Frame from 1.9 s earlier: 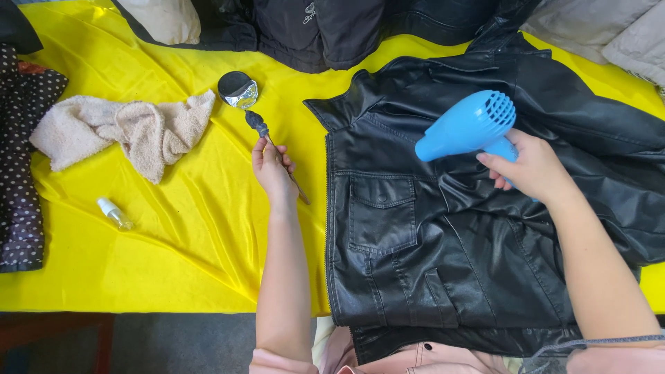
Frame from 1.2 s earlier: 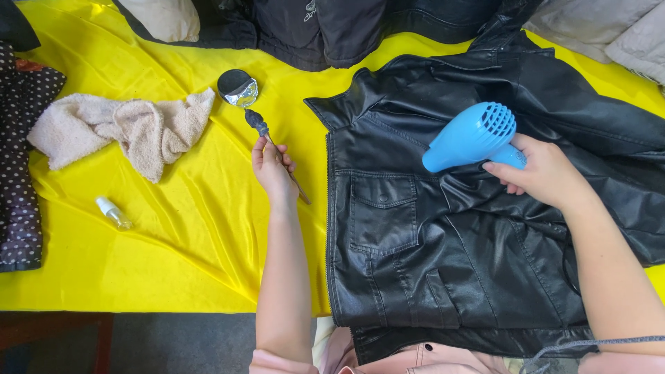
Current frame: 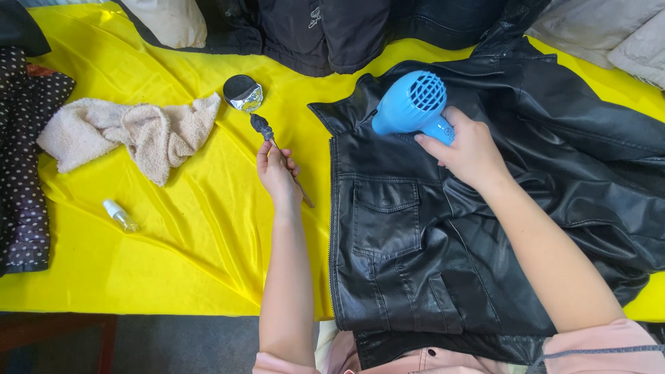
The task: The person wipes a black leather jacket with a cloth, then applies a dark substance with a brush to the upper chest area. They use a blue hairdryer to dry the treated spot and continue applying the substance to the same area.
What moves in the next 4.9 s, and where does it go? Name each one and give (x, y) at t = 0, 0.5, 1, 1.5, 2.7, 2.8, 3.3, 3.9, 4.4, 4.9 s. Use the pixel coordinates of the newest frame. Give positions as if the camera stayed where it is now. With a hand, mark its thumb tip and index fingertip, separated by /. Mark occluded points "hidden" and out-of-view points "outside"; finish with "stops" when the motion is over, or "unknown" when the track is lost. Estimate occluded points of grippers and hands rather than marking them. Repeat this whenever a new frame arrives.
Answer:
blue hairdryer: (412, 106) (405, 105) (389, 122) (387, 121) (453, 148) (466, 149) (483, 132) (465, 122) (432, 140) (391, 143)
right hand: (419, 132)/(434, 131) (411, 135)/(424, 130) (400, 146)/(412, 144) (396, 147)/(407, 145) (463, 175)/(472, 171) (477, 178)/(480, 169) (489, 161)/(495, 157) (471, 146)/(474, 152) (445, 164)/(455, 168) (404, 171)/(413, 170)

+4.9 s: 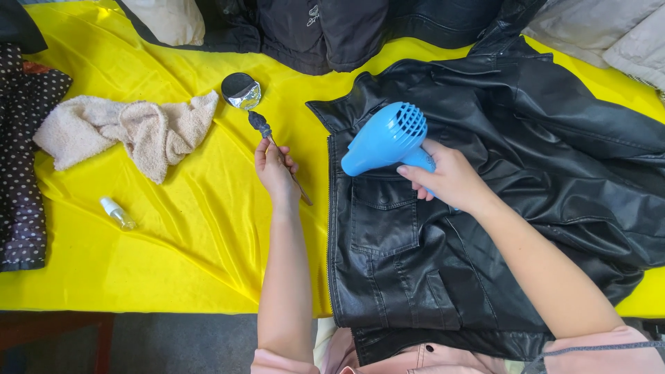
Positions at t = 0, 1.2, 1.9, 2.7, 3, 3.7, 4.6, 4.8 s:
blue hairdryer: (389, 140) (427, 114) (392, 117) (388, 135) (386, 141) (398, 142) (425, 136) (430, 139)
right hand: (401, 168)/(410, 168) (433, 142)/(443, 143) (399, 140)/(409, 142) (400, 158)/(408, 159) (399, 165)/(408, 165) (410, 165)/(420, 162) (437, 158)/(446, 158) (444, 161)/(454, 162)

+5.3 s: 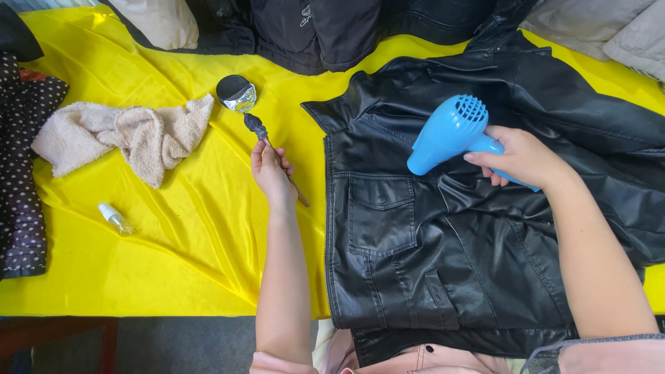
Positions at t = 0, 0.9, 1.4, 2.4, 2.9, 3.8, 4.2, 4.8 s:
blue hairdryer: (453, 134) (457, 141) (436, 127) (408, 108) (394, 102) (374, 134) (387, 137) (434, 122)
right hand: (468, 157)/(474, 156) (474, 164)/(480, 166) (448, 153)/(457, 155) (412, 137)/(422, 136) (398, 131)/(409, 130) (388, 157)/(395, 156) (401, 161)/(409, 162) (442, 148)/(454, 151)

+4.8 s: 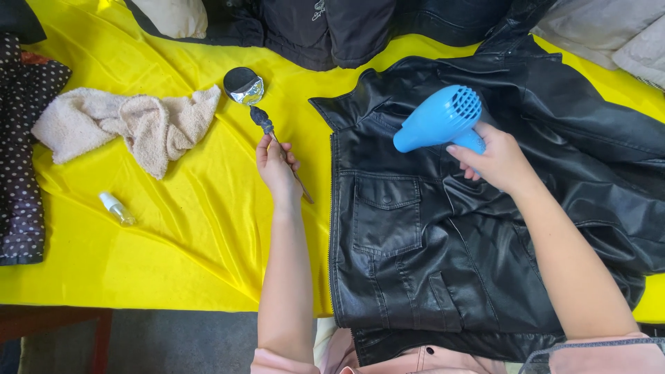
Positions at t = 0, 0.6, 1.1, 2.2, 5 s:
blue hairdryer: (443, 122) (471, 134) (475, 140) (413, 140) hidden
dark-tipped applicator brush: (272, 135) (270, 135) (271, 134) (272, 134) (297, 135)
left hand: (275, 143)/(273, 135) (272, 143)/(271, 137) (272, 141)/(272, 136) (274, 143)/(272, 135) (306, 149)/(299, 134)
right hand: (450, 148)/(461, 151) (484, 160)/(488, 160) (489, 163)/(493, 166) (427, 163)/(434, 161) unknown

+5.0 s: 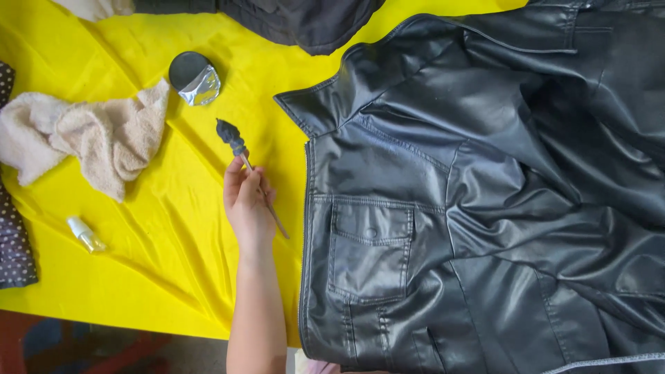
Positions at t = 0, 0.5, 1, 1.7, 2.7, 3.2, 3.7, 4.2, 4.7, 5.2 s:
dark-tipped applicator brush: (243, 158) (248, 152) (248, 149) (249, 152) (250, 156) (247, 158) (381, 183) (408, 180) (348, 159) (170, 79)
left hand: (256, 176)/(247, 155) (258, 170)/(250, 150) (258, 169)/(250, 152) (256, 168)/(251, 148) (257, 174)/(253, 151) (256, 176)/(253, 155) (360, 203)/(373, 186) (394, 210)/(403, 186) (341, 202)/(340, 162) (150, 110)/(157, 89)

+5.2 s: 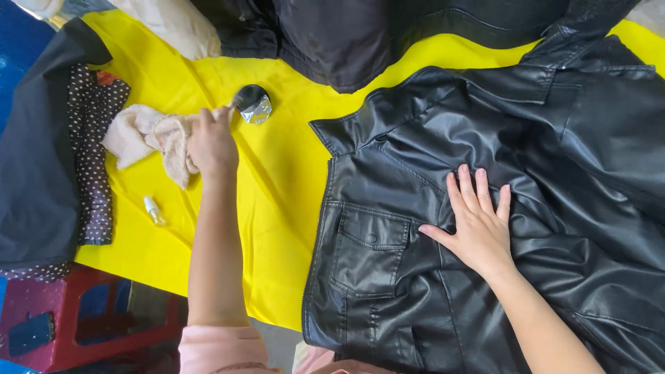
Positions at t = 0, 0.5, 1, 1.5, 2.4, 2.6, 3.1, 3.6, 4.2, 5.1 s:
dark-tipped applicator brush: (235, 105) (293, 144) (399, 197) (406, 197) (405, 214) (402, 208) (382, 191) (390, 210) (399, 210) (227, 111)
left hand: (217, 125)/(225, 111) (281, 167)/(289, 162) (374, 214)/(381, 205) (382, 214)/(393, 201) (383, 234)/(390, 223) (372, 220)/(384, 211) (353, 217)/(364, 202) (370, 228)/(379, 216) (383, 223)/(387, 218) (224, 126)/(227, 119)

